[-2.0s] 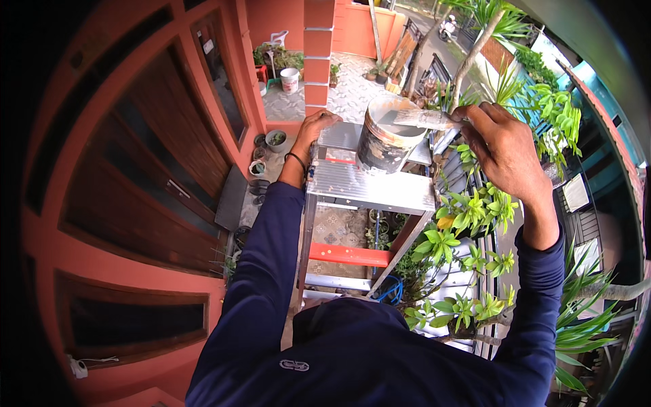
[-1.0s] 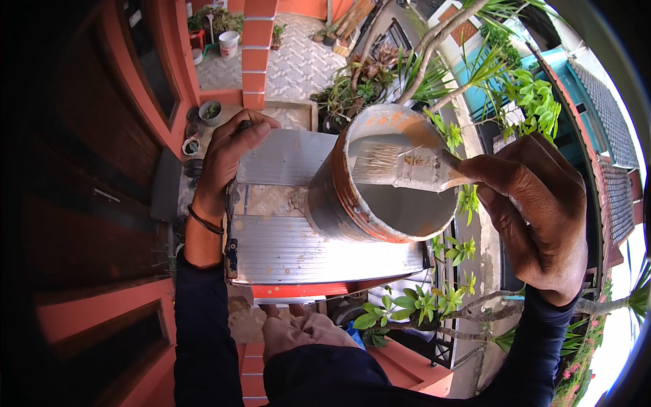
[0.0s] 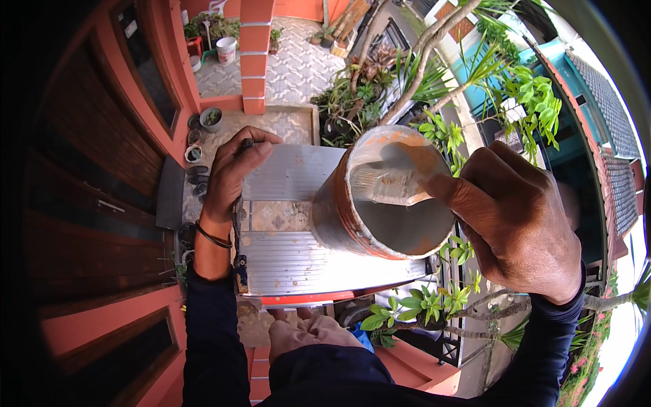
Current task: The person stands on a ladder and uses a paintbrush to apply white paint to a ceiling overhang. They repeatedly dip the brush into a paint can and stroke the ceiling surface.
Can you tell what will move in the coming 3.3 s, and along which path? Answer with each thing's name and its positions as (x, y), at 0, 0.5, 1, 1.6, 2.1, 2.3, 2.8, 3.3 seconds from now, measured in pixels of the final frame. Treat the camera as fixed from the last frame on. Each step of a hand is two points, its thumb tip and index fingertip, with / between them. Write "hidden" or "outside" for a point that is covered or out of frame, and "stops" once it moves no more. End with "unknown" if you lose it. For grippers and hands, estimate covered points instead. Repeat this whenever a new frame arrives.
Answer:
paint-covered flat paintbrush: (403, 187) (402, 187) (400, 185) (438, 188) (443, 191) (444, 196) (439, 209) (448, 203)
left hand: (265, 142)/(277, 143) (266, 142)/(277, 143) (266, 144)/(277, 145) (267, 140)/(278, 144) (270, 136)/(280, 141) (269, 132)/(278, 135) (264, 131)/(272, 135) (265, 126)/(274, 129)
right hand: (468, 216)/(440, 179) (464, 216)/(440, 183) (462, 216)/(439, 183) (505, 206)/(497, 190) (493, 231)/(488, 210) (490, 234)/(490, 210) (480, 237)/(485, 218) (478, 228)/(484, 215)

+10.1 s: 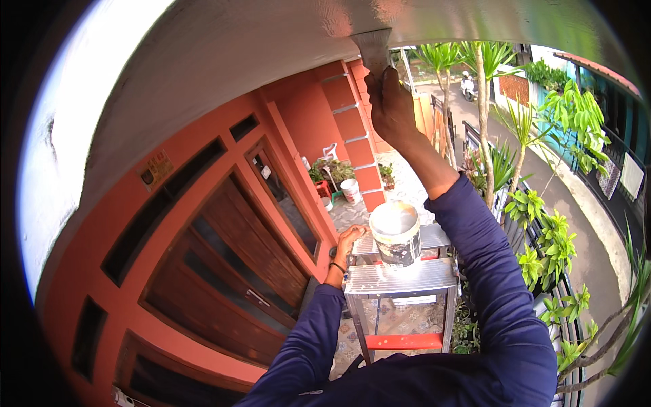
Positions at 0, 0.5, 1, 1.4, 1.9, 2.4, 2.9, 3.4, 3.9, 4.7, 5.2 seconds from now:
paint-covered flat paintbrush: (375, 59) (368, 73) (377, 60) (406, 78) (380, 54) (377, 75) (389, 63) (394, 49) (368, 64) (364, 34) (423, 100)
right hand: (365, 83)/(376, 75) (365, 94)/(369, 94) (377, 69)/(370, 74) (405, 104)/(394, 103) (376, 76)/(370, 79) (378, 91)/(376, 94) (401, 80)/(391, 90) (385, 81)/(375, 85) (370, 78)/(368, 85) (351, 74)/(347, 78) (407, 137)/(395, 129)

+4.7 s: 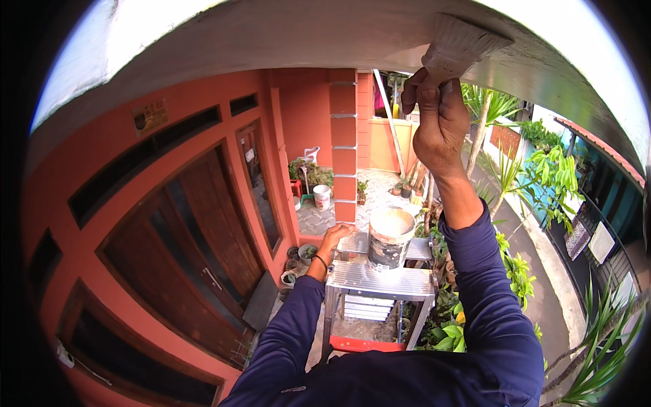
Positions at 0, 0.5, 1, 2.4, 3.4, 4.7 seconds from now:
paint-covered flat paintbrush: (445, 61) (465, 125) (464, 67) (479, 99) (537, 107) (466, 95)
right hand: (424, 85)/(414, 87) (446, 148)/(433, 140) (446, 106)/(451, 94) (476, 139)/(487, 127) (515, 138)/(522, 132) (436, 113)/(437, 101)

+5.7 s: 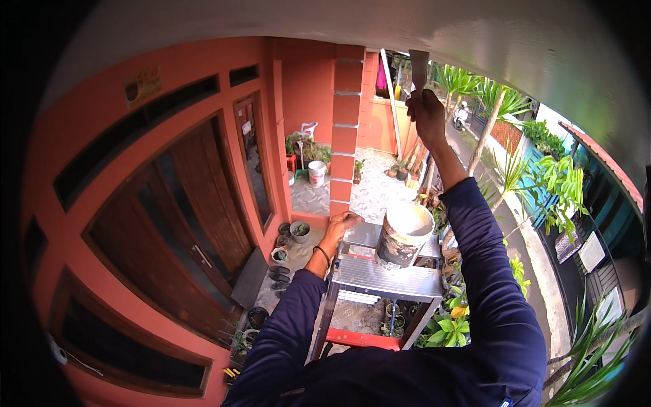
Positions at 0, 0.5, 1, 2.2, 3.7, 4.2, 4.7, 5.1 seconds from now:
paint-covered flat paintbrush: (419, 76) (453, 57) (416, 58) (458, 71) (475, 91) (455, 73) (451, 73) (460, 82)
right hand: (417, 94)/(412, 97) (439, 74)/(434, 73) (408, 67)/(407, 72) (445, 89)/(438, 90) (463, 104)/(455, 103) (444, 81)/(445, 82) (446, 79)/(444, 87) (451, 101)/(441, 105)

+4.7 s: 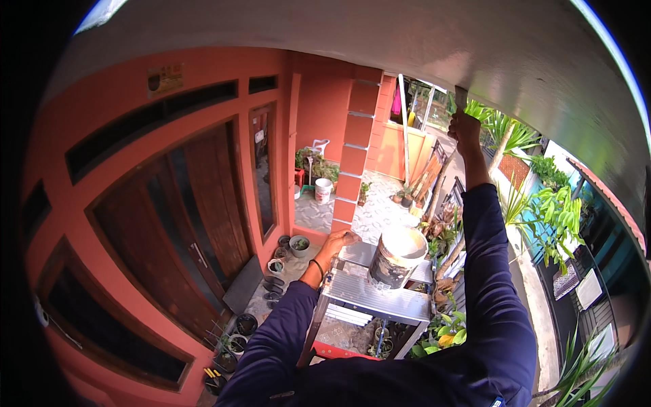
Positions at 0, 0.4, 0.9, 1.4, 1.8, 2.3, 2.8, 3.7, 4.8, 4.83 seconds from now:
paint-covered flat paintbrush: (461, 104) (467, 113) (431, 92) (470, 103) (511, 140) (477, 110) (492, 113) (471, 282) (433, 245) (433, 244)
right hand: (456, 109)/(453, 117) (457, 131)/(446, 134) (424, 103)/(420, 105) (472, 109)/(464, 119) (500, 154)/(486, 153) (469, 120)/(466, 125) (491, 113)/(484, 117) (470, 302)/(471, 296) (456, 259)/(454, 245) (456, 258)/(454, 244)

